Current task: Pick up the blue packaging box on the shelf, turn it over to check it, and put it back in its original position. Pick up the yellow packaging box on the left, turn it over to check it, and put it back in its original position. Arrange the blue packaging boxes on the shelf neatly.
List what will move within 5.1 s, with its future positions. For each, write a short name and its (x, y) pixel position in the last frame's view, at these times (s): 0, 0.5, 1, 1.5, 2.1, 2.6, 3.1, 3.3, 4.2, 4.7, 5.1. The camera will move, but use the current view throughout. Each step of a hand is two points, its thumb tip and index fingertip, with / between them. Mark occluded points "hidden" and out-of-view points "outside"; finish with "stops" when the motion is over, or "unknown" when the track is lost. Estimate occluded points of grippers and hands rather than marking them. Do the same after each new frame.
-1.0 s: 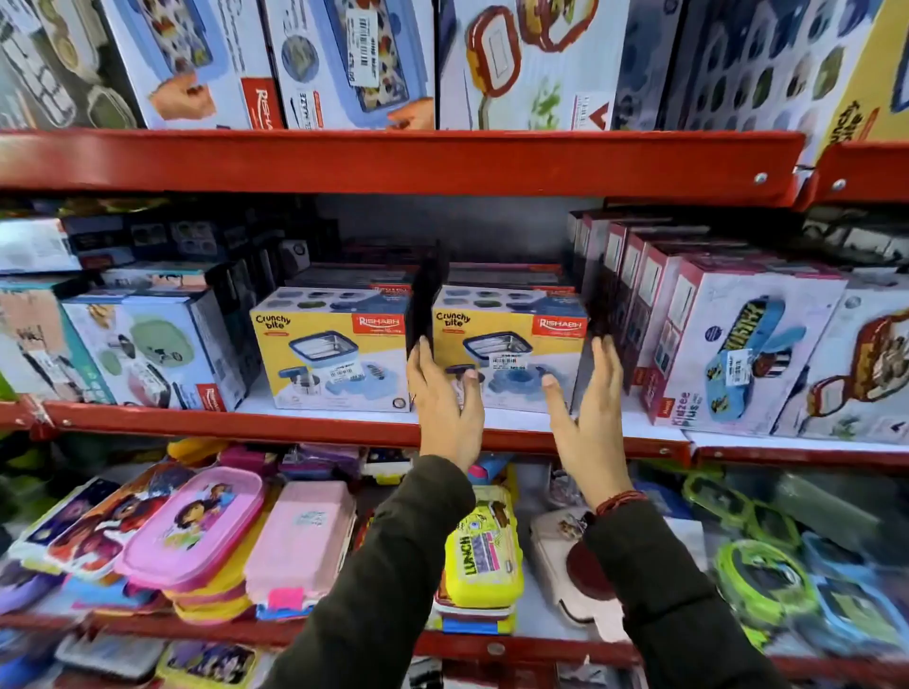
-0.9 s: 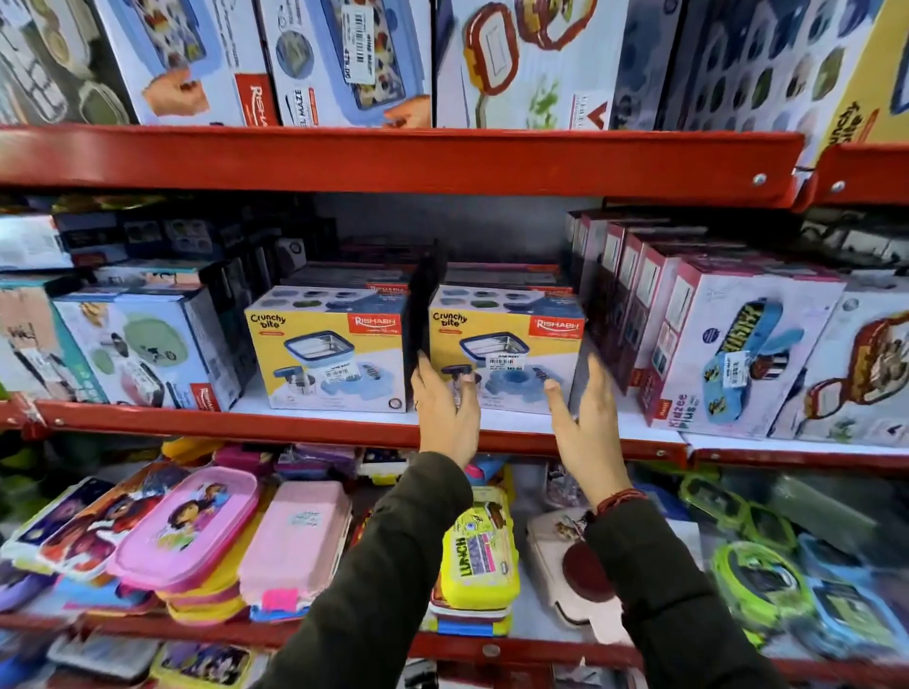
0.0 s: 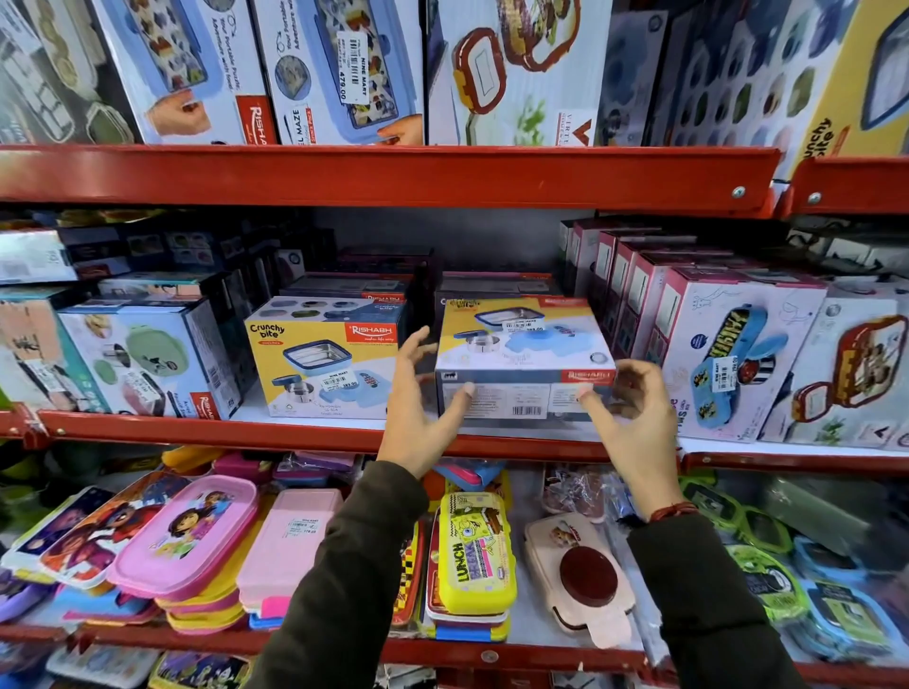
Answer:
Crunchy Bite lunch box carton, yellow front and dark blue back: (523, 358) (518, 359) (506, 358) stops
Crunchy Bite lunch box carton, yellow front and dark blue back: (327, 358) (327, 358) (327, 358) (327, 358) (336, 357) (326, 334) (321, 342) (325, 343) (336, 353) (318, 368) (310, 368)
left hand: (469, 388)/(433, 336) (451, 366)/(432, 322) (444, 360)/(426, 325) (396, 366)/(379, 337) (272, 382)/(249, 362) (251, 398)/(226, 333) (221, 377)/(213, 324) (239, 368)/(226, 319) (255, 356)/(251, 324) (215, 366)/(233, 345) (229, 371)/(212, 343)
right hand: (579, 394)/(608, 371) (574, 388)/(598, 344) (559, 377)/(577, 351) (477, 380)/(482, 352) (388, 392)/(404, 373) (361, 400)/(394, 334) (369, 375)/(389, 333) (372, 376)/(391, 328) (373, 378)/(402, 336) (374, 393)/(382, 351) (384, 399)/(393, 354)

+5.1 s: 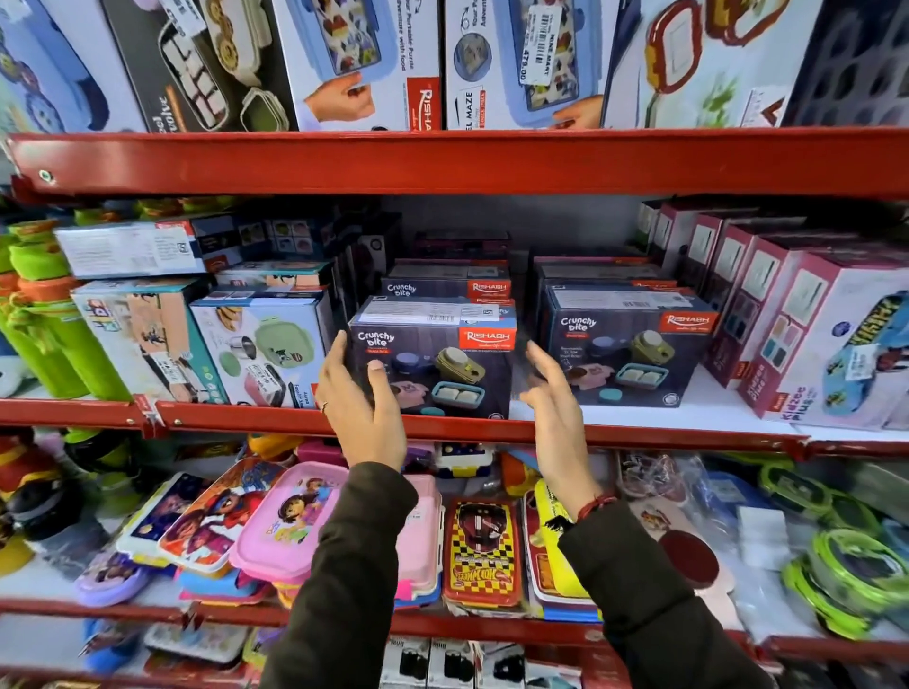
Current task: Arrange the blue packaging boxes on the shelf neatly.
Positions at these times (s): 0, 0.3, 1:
left hand: (372, 364)/(346, 335) (513, 355)/(502, 319) (574, 333)/(562, 323)
right hand: (529, 390)/(526, 344) (622, 378)/(620, 333) (728, 369)/(714, 339)

